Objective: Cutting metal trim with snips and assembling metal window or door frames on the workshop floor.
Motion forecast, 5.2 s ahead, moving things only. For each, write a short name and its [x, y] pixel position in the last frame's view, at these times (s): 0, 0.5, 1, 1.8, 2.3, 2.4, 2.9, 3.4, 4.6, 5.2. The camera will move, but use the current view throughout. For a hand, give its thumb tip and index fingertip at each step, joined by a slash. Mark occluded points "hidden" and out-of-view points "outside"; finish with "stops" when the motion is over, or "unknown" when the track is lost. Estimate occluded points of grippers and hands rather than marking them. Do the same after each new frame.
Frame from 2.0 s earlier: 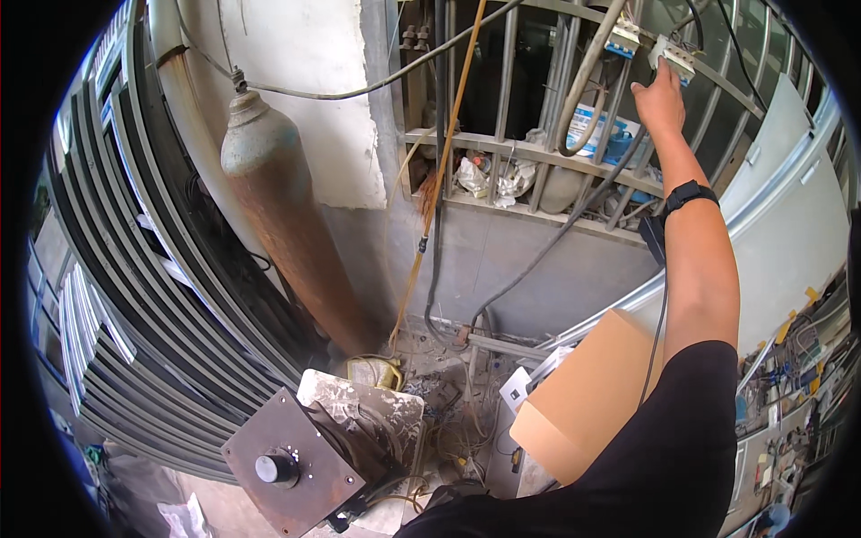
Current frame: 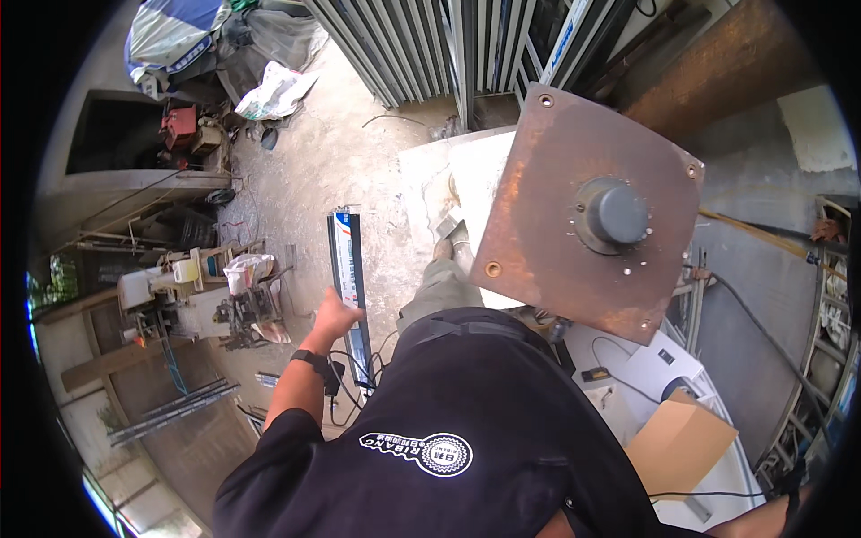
aluminium frame profile with blue and white film: [350, 289] [348, 198] [331, 142] [403, 164] [441, 182] [442, 183] [446, 185] [459, 209] [474, 234] [490, 237]
left hand: [361, 312]/[337, 296] [347, 224]/[337, 201] [342, 181]/[339, 153] [406, 131]/[412, 124] [436, 130]/[441, 132] [441, 133]/[444, 136] [449, 149]/[453, 155] [458, 161]/[463, 168] [475, 189]/[476, 194] [491, 195]/[492, 202]

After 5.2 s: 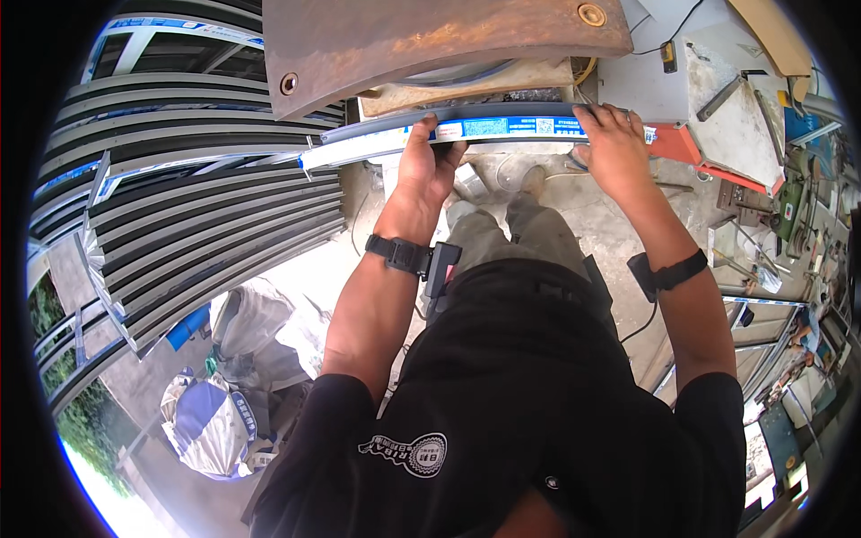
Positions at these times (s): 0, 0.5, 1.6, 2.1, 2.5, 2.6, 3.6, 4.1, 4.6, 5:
aluminium frame profile with blue and white film: [479, 125] [481, 126] [485, 108] [487, 112] [485, 113] [488, 114] [488, 120] [486, 119] [489, 121] [514, 136]
left hand: [430, 117]/[439, 118] [430, 118]/[444, 118] [408, 116]/[415, 118] [403, 118]/[410, 116] [402, 119]/[409, 117] [406, 118]/[413, 115] [409, 120]/[419, 118] [407, 122]/[417, 120] [408, 121]/[416, 120] [398, 113]/[414, 108]
right hand: [583, 148]/[582, 109] [585, 136]/[580, 111] [571, 140]/[577, 131] [616, 105]/[598, 111] [595, 100]/[581, 106] [599, 99]/[581, 104] [598, 104]/[583, 113] [597, 105]/[583, 112] [597, 108]/[585, 111] [598, 118]/[589, 121]

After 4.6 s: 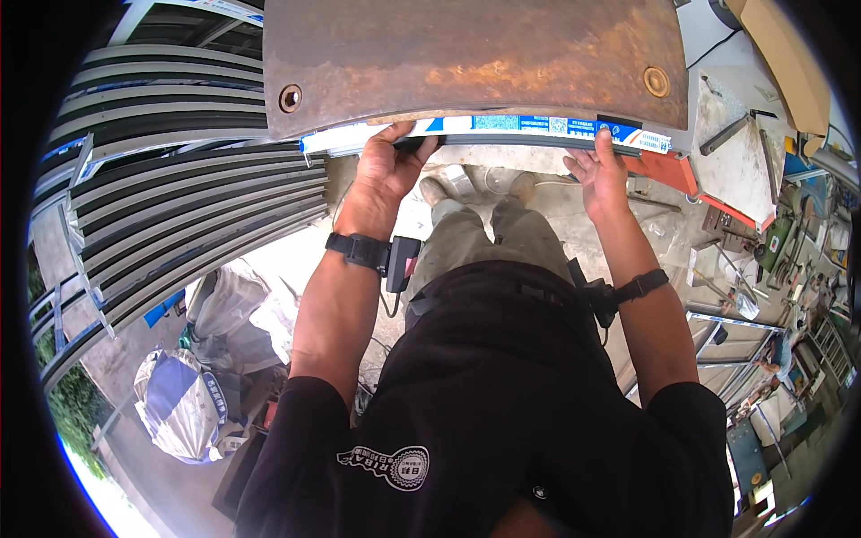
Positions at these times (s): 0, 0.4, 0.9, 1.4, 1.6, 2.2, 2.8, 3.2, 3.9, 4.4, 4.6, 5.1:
aluminium frame profile with blue and white film: [491, 129] [515, 148] [504, 141] [493, 135] stops
left hand: [407, 120]/[415, 118] [399, 110]/[416, 106] [386, 113]/[406, 105] [401, 112]/[417, 112] [404, 118]/[419, 118] stops

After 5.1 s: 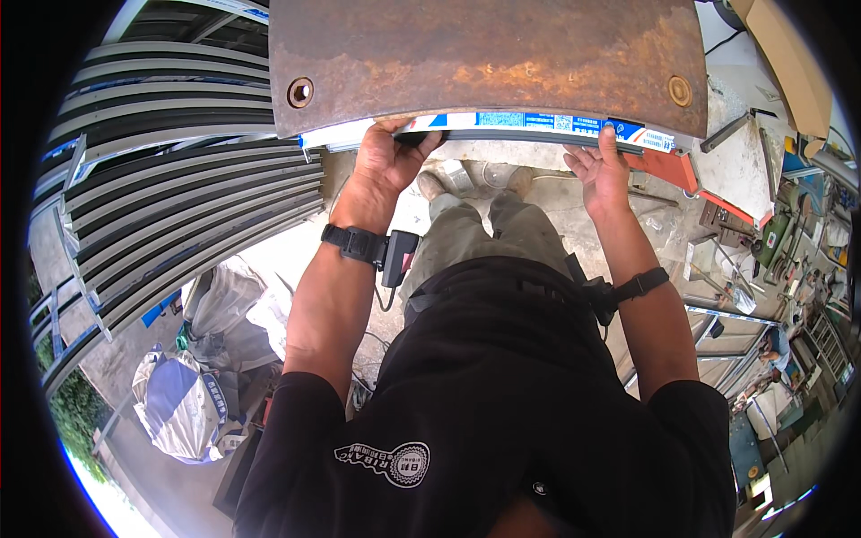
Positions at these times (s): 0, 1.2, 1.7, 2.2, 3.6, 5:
left hand: [409, 113]/[421, 114] [410, 110]/[419, 110] [409, 111]/[418, 112] [410, 112]/[418, 114] [413, 112]/[413, 108] [430, 117]/[433, 114]

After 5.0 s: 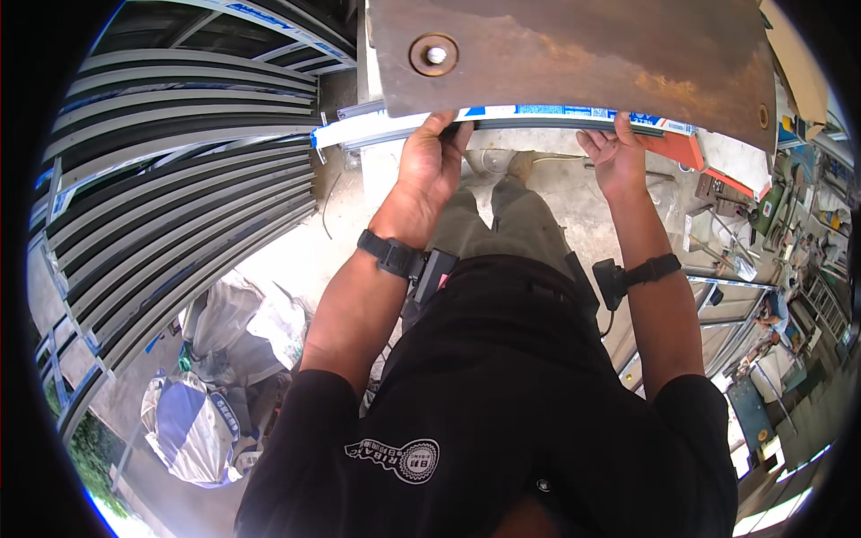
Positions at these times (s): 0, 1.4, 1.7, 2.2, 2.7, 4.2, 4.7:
aluminium frame profile with blue and white film: [518, 117] [498, 107] [500, 110] [508, 124] hidden hidden hidden
left hand: [447, 106]/[449, 103] [409, 105]/[413, 100] [411, 106]/[419, 104] [426, 110]/[431, 102] [416, 100]/[431, 95] [422, 111]/[431, 103] [429, 108]/[433, 102]
right hand: [624, 110]/[603, 108] [590, 105]/[570, 106] [591, 107]/[572, 109] [605, 113]/[585, 112] [601, 123]/[591, 114] [608, 115]/[587, 118] [606, 114]/[586, 117]

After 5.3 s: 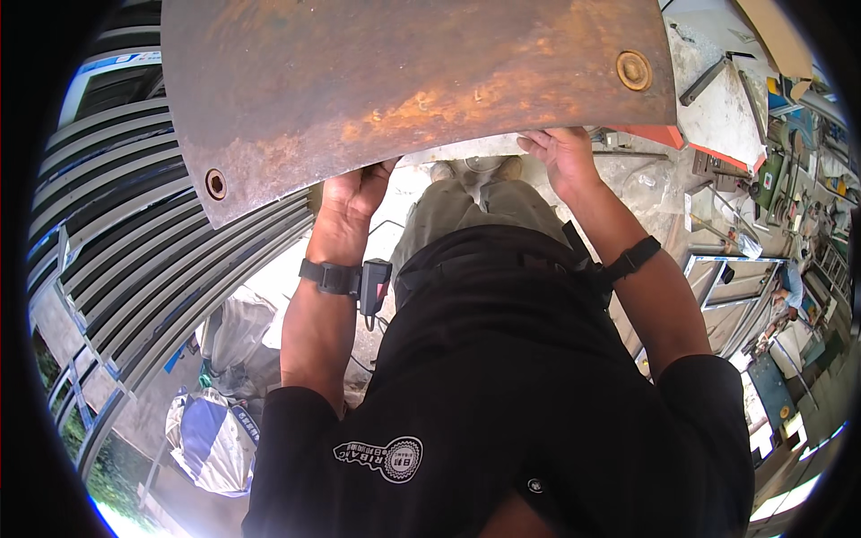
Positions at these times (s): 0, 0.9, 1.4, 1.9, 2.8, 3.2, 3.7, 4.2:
left hand: [369, 132]/[373, 130] [372, 127]/[372, 124] [370, 129]/[373, 128] [368, 128]/[372, 126] [374, 124]/[385, 114] [369, 121]/[384, 108] [382, 127]/[388, 123] [377, 130]/[386, 125]
right hand: [544, 112]/[538, 104] [543, 111]/[538, 104] [544, 112]/[537, 104] [547, 104]/[537, 106] [567, 98]/[552, 97] [568, 100]/[556, 97] [564, 93]/[548, 96] [558, 95]/[546, 97]

